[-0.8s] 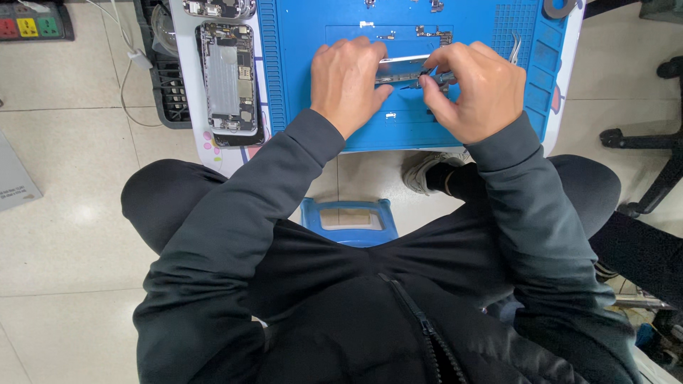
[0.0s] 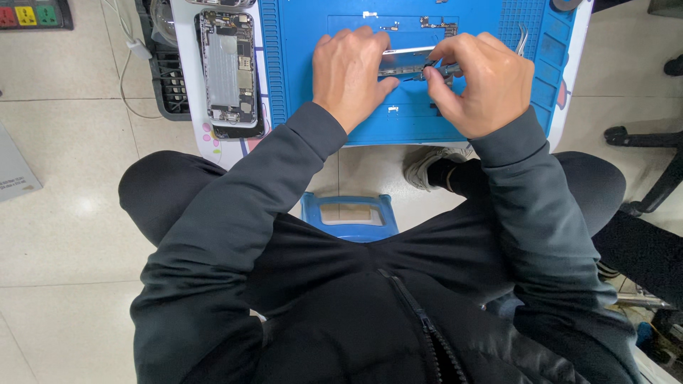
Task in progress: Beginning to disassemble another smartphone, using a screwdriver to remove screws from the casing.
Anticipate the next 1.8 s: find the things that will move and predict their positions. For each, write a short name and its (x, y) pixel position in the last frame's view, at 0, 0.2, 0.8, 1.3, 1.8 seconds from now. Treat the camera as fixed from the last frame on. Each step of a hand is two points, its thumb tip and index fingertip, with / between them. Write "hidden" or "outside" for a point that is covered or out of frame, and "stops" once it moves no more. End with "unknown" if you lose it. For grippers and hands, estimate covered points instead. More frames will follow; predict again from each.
left hand: (397, 79)/(380, 59) (392, 70)/(382, 62) (362, 59)/(377, 63) stops
right hand: (430, 66)/(437, 61) (432, 65)/(437, 59) (412, 55)/(413, 50) (403, 55)/(404, 52) (404, 49)/(402, 47)

